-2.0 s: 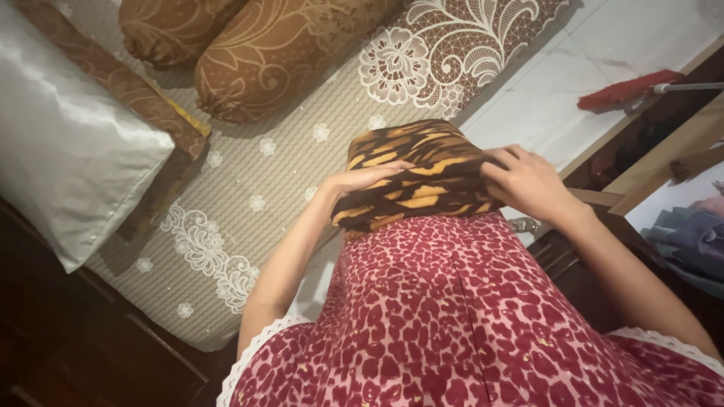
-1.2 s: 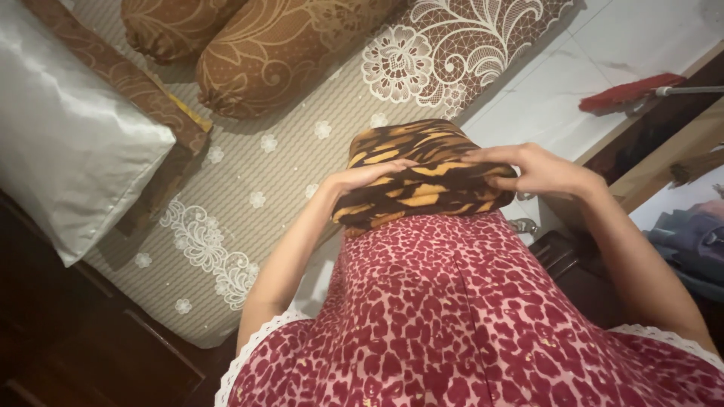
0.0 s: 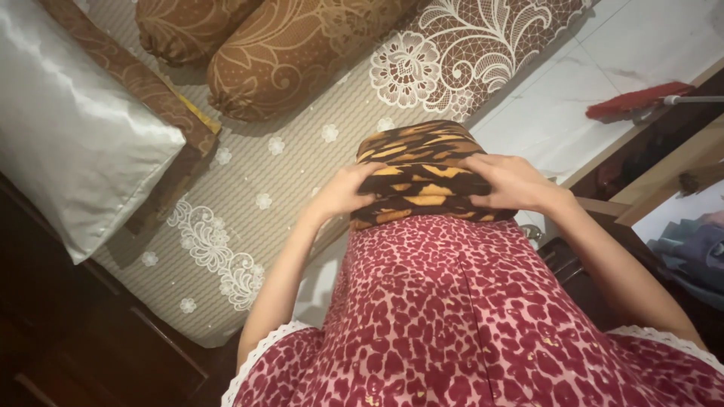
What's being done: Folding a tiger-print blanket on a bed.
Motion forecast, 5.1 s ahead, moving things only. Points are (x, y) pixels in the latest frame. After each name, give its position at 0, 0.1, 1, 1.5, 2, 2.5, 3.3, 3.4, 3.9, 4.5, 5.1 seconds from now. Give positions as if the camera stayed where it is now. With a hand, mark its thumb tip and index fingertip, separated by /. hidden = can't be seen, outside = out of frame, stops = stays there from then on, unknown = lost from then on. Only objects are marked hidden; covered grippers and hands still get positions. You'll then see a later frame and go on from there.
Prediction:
left hand: (375, 197)/(384, 164) (374, 196)/(387, 161) (363, 199)/(379, 168) (404, 196)/(401, 183) (387, 202)/(383, 190) (390, 209)/(380, 185) (401, 167)/(417, 161) (400, 169)/(416, 162) (400, 174)/(420, 163) (398, 177)/(417, 170) (389, 161)/(409, 158)
right hand: (474, 201)/(455, 162) (473, 202)/(455, 162) (488, 200)/(465, 166) (484, 202)/(466, 168) (496, 199)/(475, 171) (477, 199)/(470, 159) (498, 165)/(455, 147) (506, 162)/(471, 143) (505, 184)/(493, 146) (523, 177)/(491, 146) (453, 199)/(429, 152)

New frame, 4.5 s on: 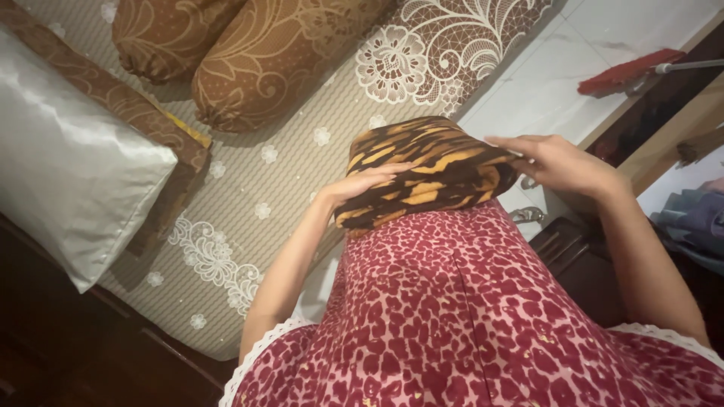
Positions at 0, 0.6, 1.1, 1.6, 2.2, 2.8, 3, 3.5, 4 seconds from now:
tiger-print blanket: (421, 170) (422, 167) (424, 149) (437, 142) (455, 110) (490, 31) (492, 11) (492, 11) outside
left hand: (393, 179)/(412, 169) (382, 164)/(402, 159) (381, 209)/(384, 145) (388, 163)/(399, 114) (431, 81)/(454, 37) (394, 106)/(407, 83) (356, 154)/(362, 130) (404, 135)/(393, 113) (477, 29)/outside
right hand: (518, 170)/(484, 141) (450, 197)/(422, 152) (446, 173)/(426, 124) (465, 170)/(444, 117) (504, 104)/(499, 46) (500, 139)/(477, 106) (503, 147)/(485, 122) (520, 109)/(506, 84) (568, 22)/outside

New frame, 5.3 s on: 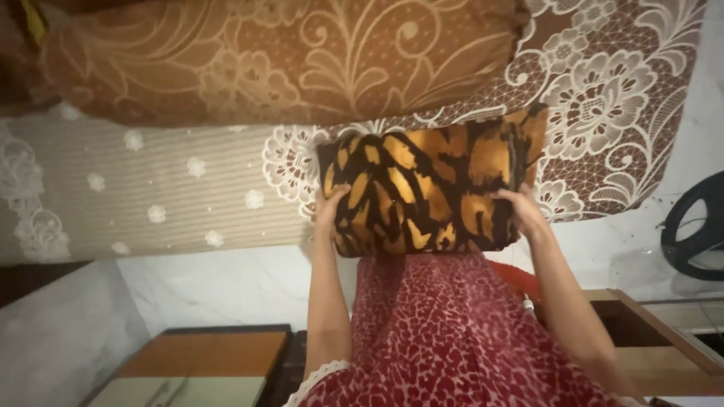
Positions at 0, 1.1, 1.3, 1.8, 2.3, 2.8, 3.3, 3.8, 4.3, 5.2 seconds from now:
tiger-print blanket: (428, 188) (398, 244) (389, 266) (385, 259) (386, 264) (389, 271) (390, 272) (383, 271) (382, 268) (388, 261)
left hand: (346, 192)/(336, 187) (381, 336)/(413, 314) (364, 364)/(399, 354) (370, 364)/(404, 355) (373, 370)/(406, 358) (370, 367)/(404, 357) (367, 370)/(402, 358) (366, 364)/(399, 351) (370, 364)/(401, 353) (376, 363)/(406, 354)
right hand: (494, 194)/(497, 181) (481, 314)/(469, 309) (495, 257)/(501, 251) (476, 195)/(483, 196) (472, 181)/(482, 174) (414, 195)/(431, 171) (416, 167)/(430, 143) (434, 226)/(458, 208) (453, 282)/(462, 279) (442, 261)/(452, 256)

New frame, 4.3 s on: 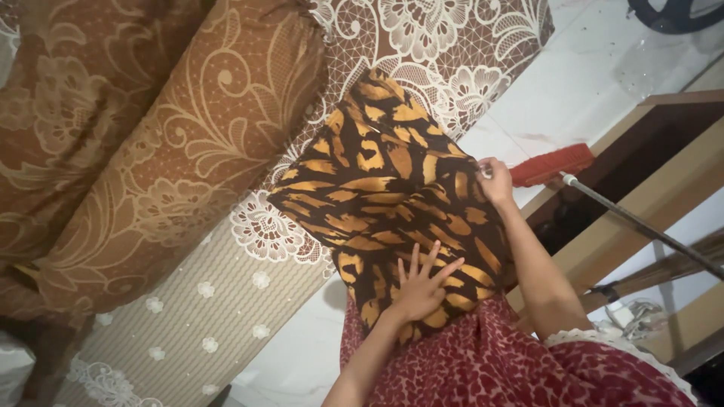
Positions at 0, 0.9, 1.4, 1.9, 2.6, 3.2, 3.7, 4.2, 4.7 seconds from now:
tiger-print blanket: (398, 210) (397, 201) (398, 196) (403, 193) (363, 125) (347, 101) (352, 100) (344, 95) (353, 94)
left hand: (445, 292)/(464, 262) (453, 289)/(470, 260) (457, 286)/(470, 257) (461, 297)/(465, 252) (311, 135)/(287, 119) (292, 153)/(284, 161) (275, 160)/(285, 153) (277, 153)/(284, 144) (285, 139)/(283, 150)
right hand: (476, 171)/(482, 163) (448, 163)/(453, 152) (472, 157)/(463, 145) (520, 213)/(517, 196) (447, 42)/(447, 47) (367, 29)/outside outside outside (352, 1)/outside

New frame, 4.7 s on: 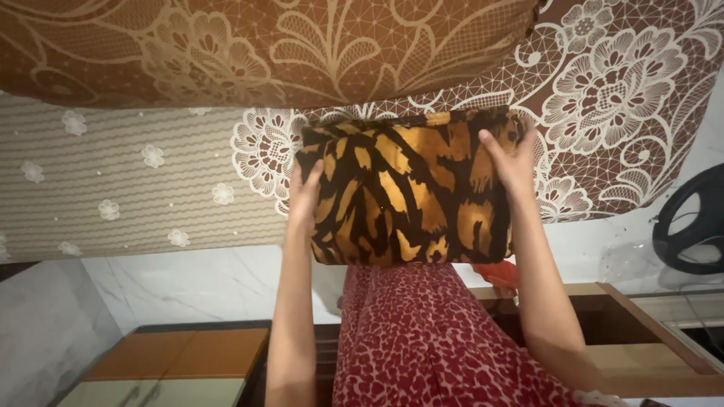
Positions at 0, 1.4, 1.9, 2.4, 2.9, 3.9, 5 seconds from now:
tiger-print blanket: (412, 188) (389, 172) (382, 168) (386, 158) (382, 150) (380, 141) (395, 156)
left hand: (320, 162)/(301, 157) (285, 150)/(296, 143) (262, 150)/(267, 138) (259, 120)/(264, 117) (289, 110)/(285, 99) (263, 112)/(264, 113) (294, 208)/(295, 202)
right hand: (485, 131)/(522, 117) (488, 109)/(502, 106) (511, 101)/(508, 107) (515, 77)/(513, 89) (483, 92)/(491, 97) (489, 108)/(492, 118) (506, 193)/(501, 198)

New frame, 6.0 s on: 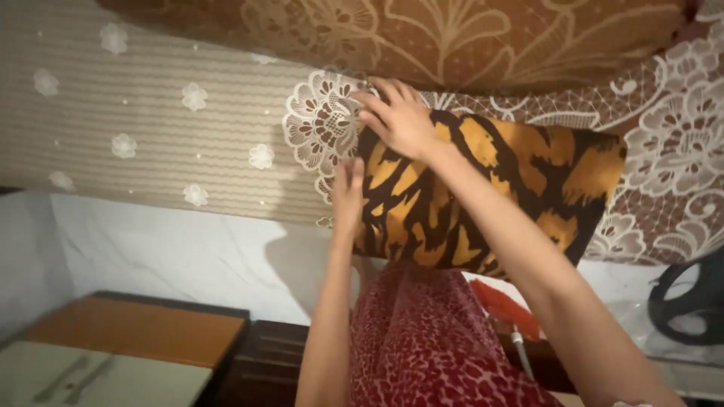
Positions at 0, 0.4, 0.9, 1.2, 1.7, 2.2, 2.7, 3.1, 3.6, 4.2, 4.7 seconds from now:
tiger-print blanket: (481, 192) (473, 195) (469, 202) (475, 208) (474, 226) (433, 343) (384, 367) (392, 364) outside outside outside
left hand: (360, 164)/(359, 161) (363, 213)/(354, 203) (379, 209)/(348, 195) (382, 211)/(349, 196) (385, 230)/(372, 217) (408, 380)/(403, 341) (405, 401)/(386, 375) (387, 390)/(378, 358) outside/(322, 391) outside outside
right hand: (365, 113)/(358, 89) (360, 116)/(372, 104) (454, 222)/(454, 209) (446, 222)/(448, 212) (446, 285)/(451, 275) outside outside outside/(441, 396) outside outside outside

